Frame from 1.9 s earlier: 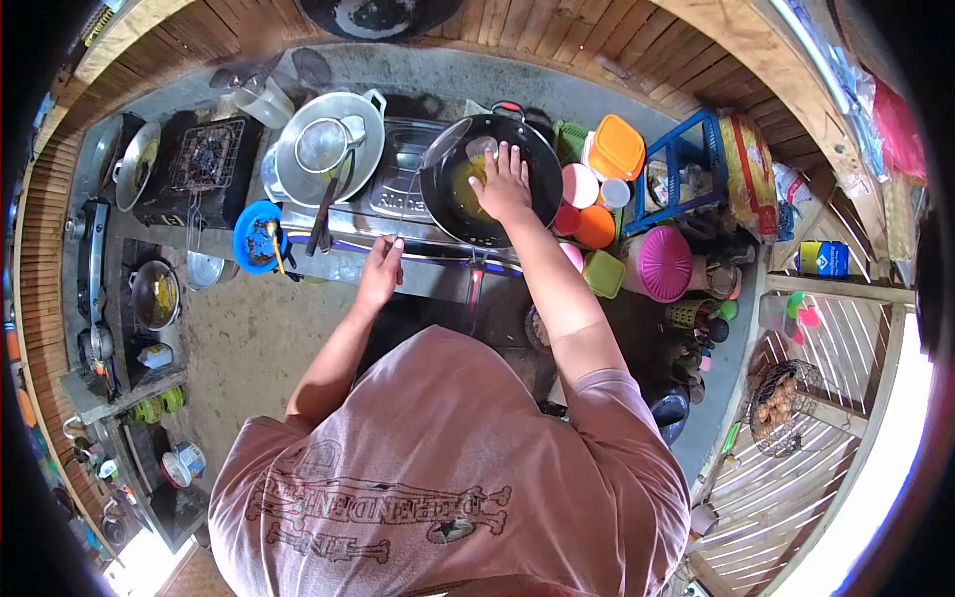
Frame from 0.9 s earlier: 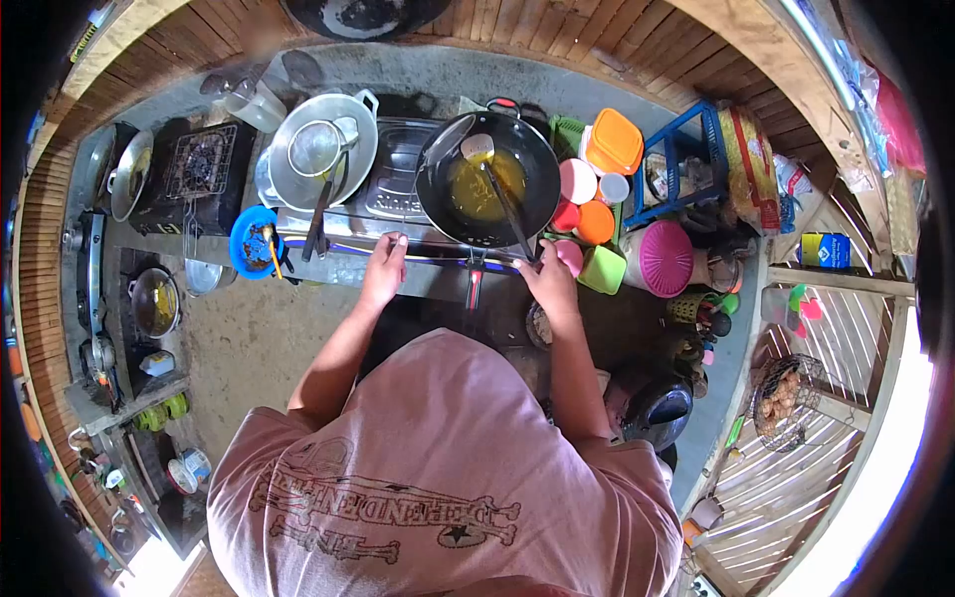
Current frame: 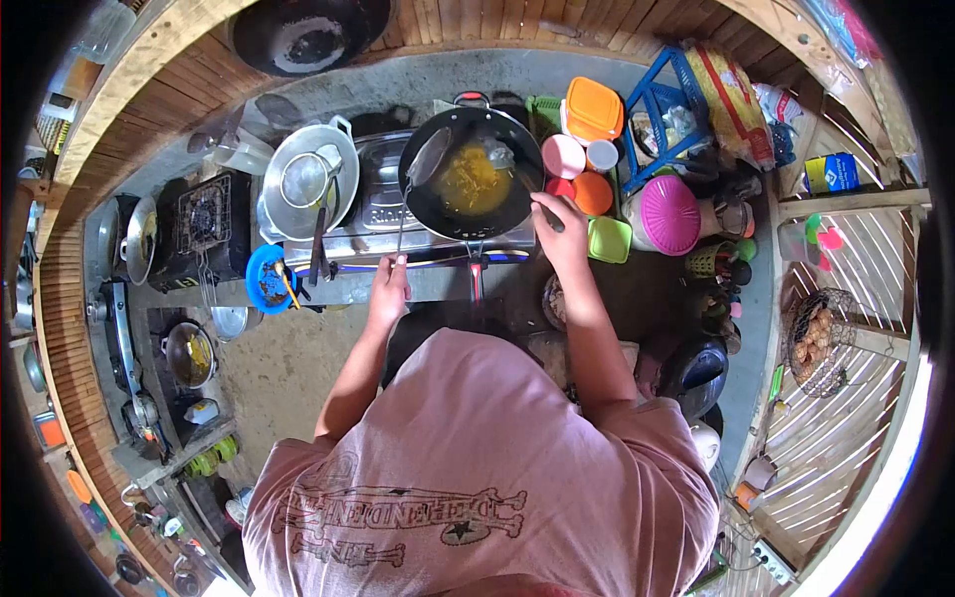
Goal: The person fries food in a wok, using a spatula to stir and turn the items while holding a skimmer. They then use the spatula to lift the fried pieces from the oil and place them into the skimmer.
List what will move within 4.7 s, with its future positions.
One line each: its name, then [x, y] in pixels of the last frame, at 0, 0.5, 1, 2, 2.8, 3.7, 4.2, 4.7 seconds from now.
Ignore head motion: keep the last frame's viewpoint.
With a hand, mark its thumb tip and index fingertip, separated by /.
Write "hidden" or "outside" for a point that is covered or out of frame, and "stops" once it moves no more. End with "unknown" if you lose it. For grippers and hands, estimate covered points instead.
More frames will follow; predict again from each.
metal spatula with black handle: [525, 184] [540, 187] [547, 183] [462, 176] [503, 173] [507, 182] [521, 183] [536, 208]
left hand: [401, 253]/[406, 257] [399, 249]/[404, 253] [397, 244]/[402, 249] [417, 241]/[434, 249] [406, 243]/[413, 249] [415, 236]/[422, 244] [412, 240]/[416, 246] [405, 242]/[404, 245]
right hand: [535, 204]/[536, 193] [543, 198]/[542, 193] [547, 213]/[548, 203] [514, 208]/[517, 195] [536, 208]/[540, 197] [515, 211]/[519, 200] [523, 217]/[527, 206] [536, 231]/[535, 218]

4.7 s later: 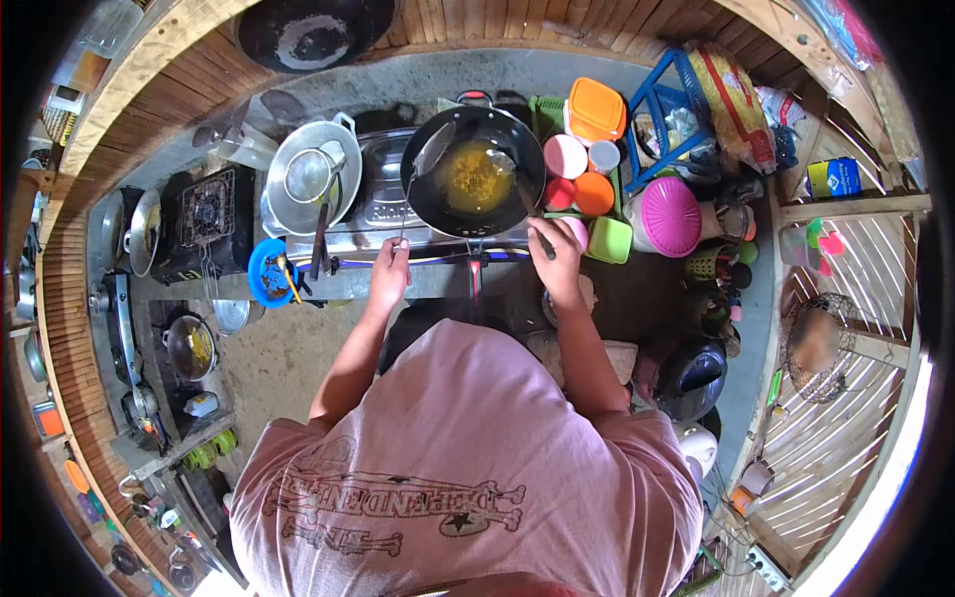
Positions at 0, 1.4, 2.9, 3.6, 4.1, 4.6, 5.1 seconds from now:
metal spatula with black handle: [524, 201] [511, 243] [468, 253] [489, 228] [507, 214] [512, 181] [511, 195]
long-handled mesh skimmer: [416, 173] [402, 177] [403, 161] [409, 153] [408, 157] [395, 168] [399, 165]
left hand: [405, 238]/[405, 241] [385, 244]/[386, 245] [368, 217]/[371, 220] [371, 211]/[373, 215] [381, 224]/[383, 225] stops
right hand: [535, 229]/[535, 216] [527, 268]/[526, 253] [473, 286]/[478, 269] [500, 260]/[509, 249] [520, 237]/[528, 228] [535, 197]/[537, 196] [539, 219]/[541, 214]

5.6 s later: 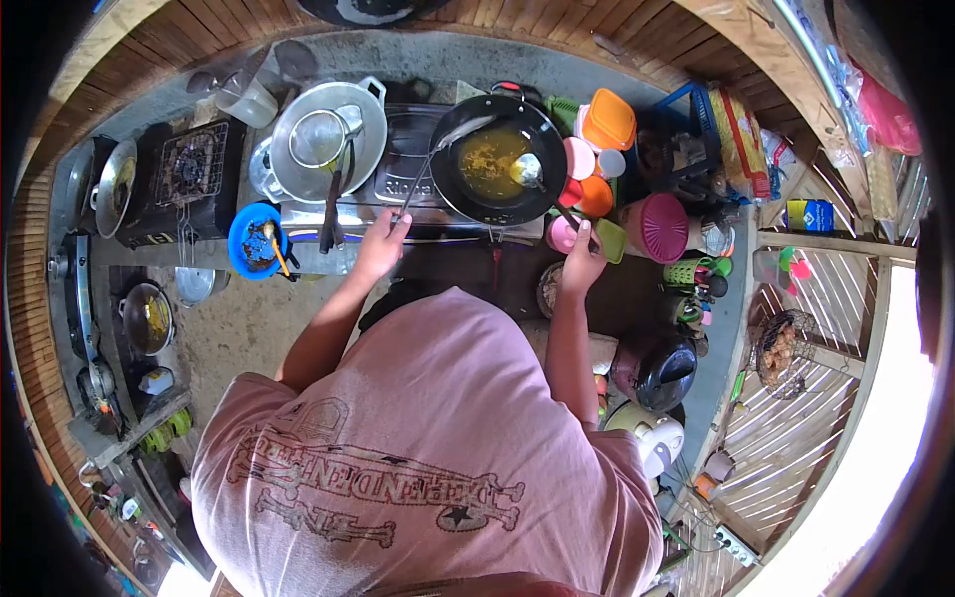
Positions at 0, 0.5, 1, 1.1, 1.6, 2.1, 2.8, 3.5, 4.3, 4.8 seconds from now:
metal spatula with black handle: [555, 204] [539, 189] [546, 200] [545, 200] [544, 189] [538, 202] [554, 194] [539, 194] [555, 189] [548, 176]
right hand: [584, 219]/[578, 216] [569, 222]/[566, 215] [579, 215]/[571, 212] [577, 217]/[569, 212] [564, 227]/[565, 218] [571, 221]/[562, 218] [566, 224]/[572, 217] [559, 231]/[563, 222] [560, 213]/[563, 208] [556, 200]/[563, 194]

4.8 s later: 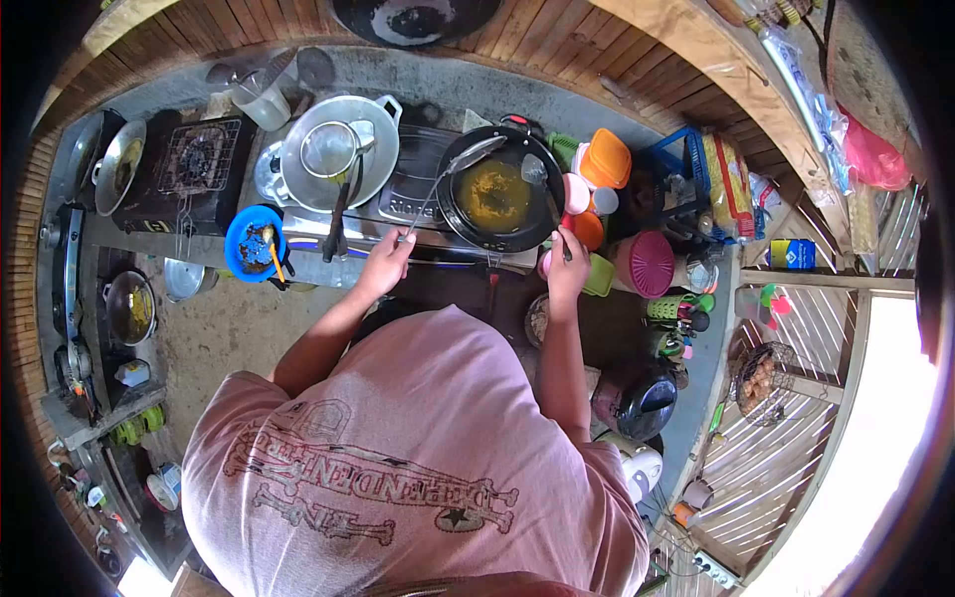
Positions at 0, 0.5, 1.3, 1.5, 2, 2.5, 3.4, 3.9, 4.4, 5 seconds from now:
metal spatula with black handle: [549, 207] [530, 204] [543, 220] [550, 241] [562, 238] [579, 247] [551, 253] [554, 261] [534, 234] [546, 258]
long-handled mesh skimmer: [445, 173] [445, 174] [462, 169] [459, 173] [466, 177] [479, 223] [458, 168] [456, 159] [457, 157] [449, 161]
left hand: [413, 230]/[412, 235] [411, 231]/[411, 237] [420, 225]/[419, 229] [416, 228]/[412, 230] [410, 225]/[404, 222] [420, 252]/[413, 246] [406, 216]/[404, 218] [403, 212]/[401, 215] [406, 210]/[406, 215] [405, 218]/[402, 217]
right hand: [556, 231]/[561, 225] [545, 226]/[549, 220] [553, 247]/[558, 240] [562, 269]/[564, 262] [571, 265]/[573, 258] [591, 281]/[593, 274] [556, 279]/[559, 272] [562, 286]/[566, 277] [539, 261]/[542, 249] [553, 284]/[558, 277]

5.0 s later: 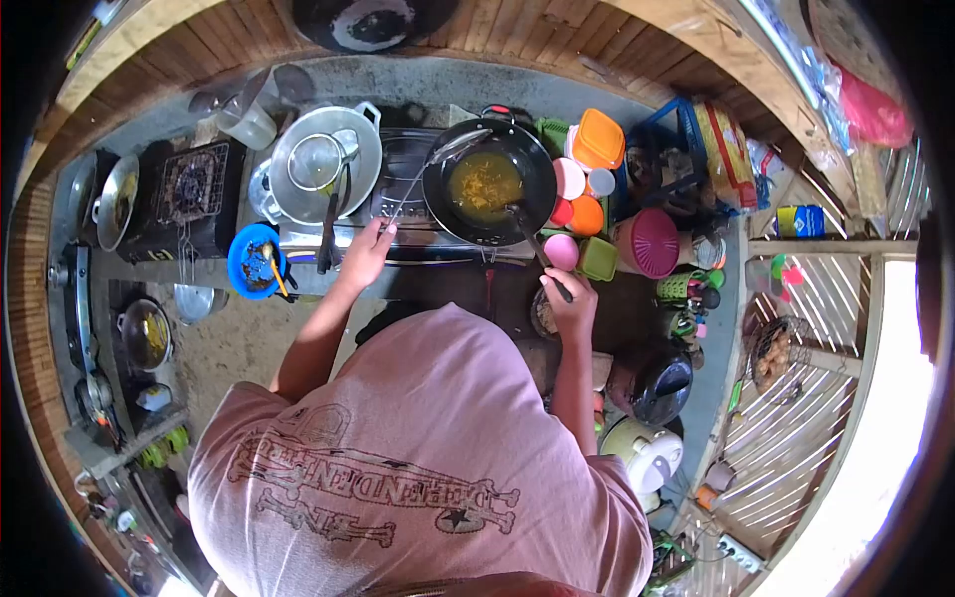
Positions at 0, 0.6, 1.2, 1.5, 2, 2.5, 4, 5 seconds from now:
metal spatula with black handle: [537, 249] [526, 211] [524, 206] [533, 207] [549, 197] [549, 197] [523, 207] [537, 253]
right hand: [547, 275]/[551, 268] [534, 238]/[539, 224] [527, 233]/[531, 223] [543, 230]/[547, 221] [551, 215]/[553, 209] [555, 218]/[557, 213] [567, 234]/[557, 236] [556, 282]/[554, 268]

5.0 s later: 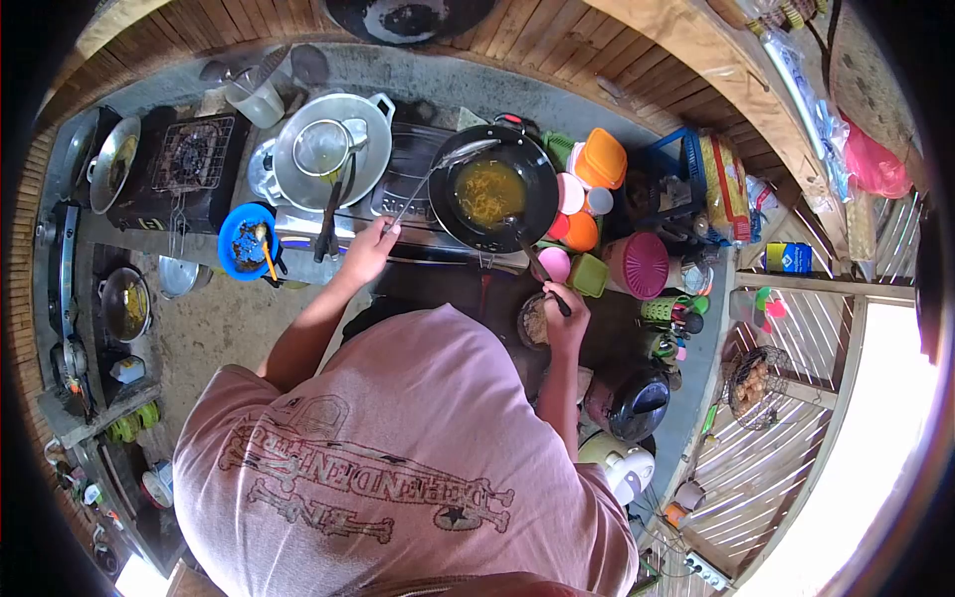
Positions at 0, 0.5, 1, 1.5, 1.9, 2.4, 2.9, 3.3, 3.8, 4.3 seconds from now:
metal spatula with black handle: [536, 264] [532, 229] [562, 228] [530, 214] [568, 239] [555, 232] [546, 236] [568, 235] [554, 258] [527, 252]
long-handled mesh skimmer: [436, 169] [441, 165] [437, 170] [440, 164] [447, 163] [454, 170] [454, 176] [445, 172] [441, 168] [438, 164]
right hand: [552, 294]/[551, 280] [538, 253]/[542, 242] [587, 251]/[582, 247] [572, 234]/[559, 236] [594, 253]/[583, 254] [579, 249]/[567, 248] [574, 259]/[566, 257] [579, 262]/[580, 256] [563, 284]/[568, 273] [535, 280]/[538, 271]

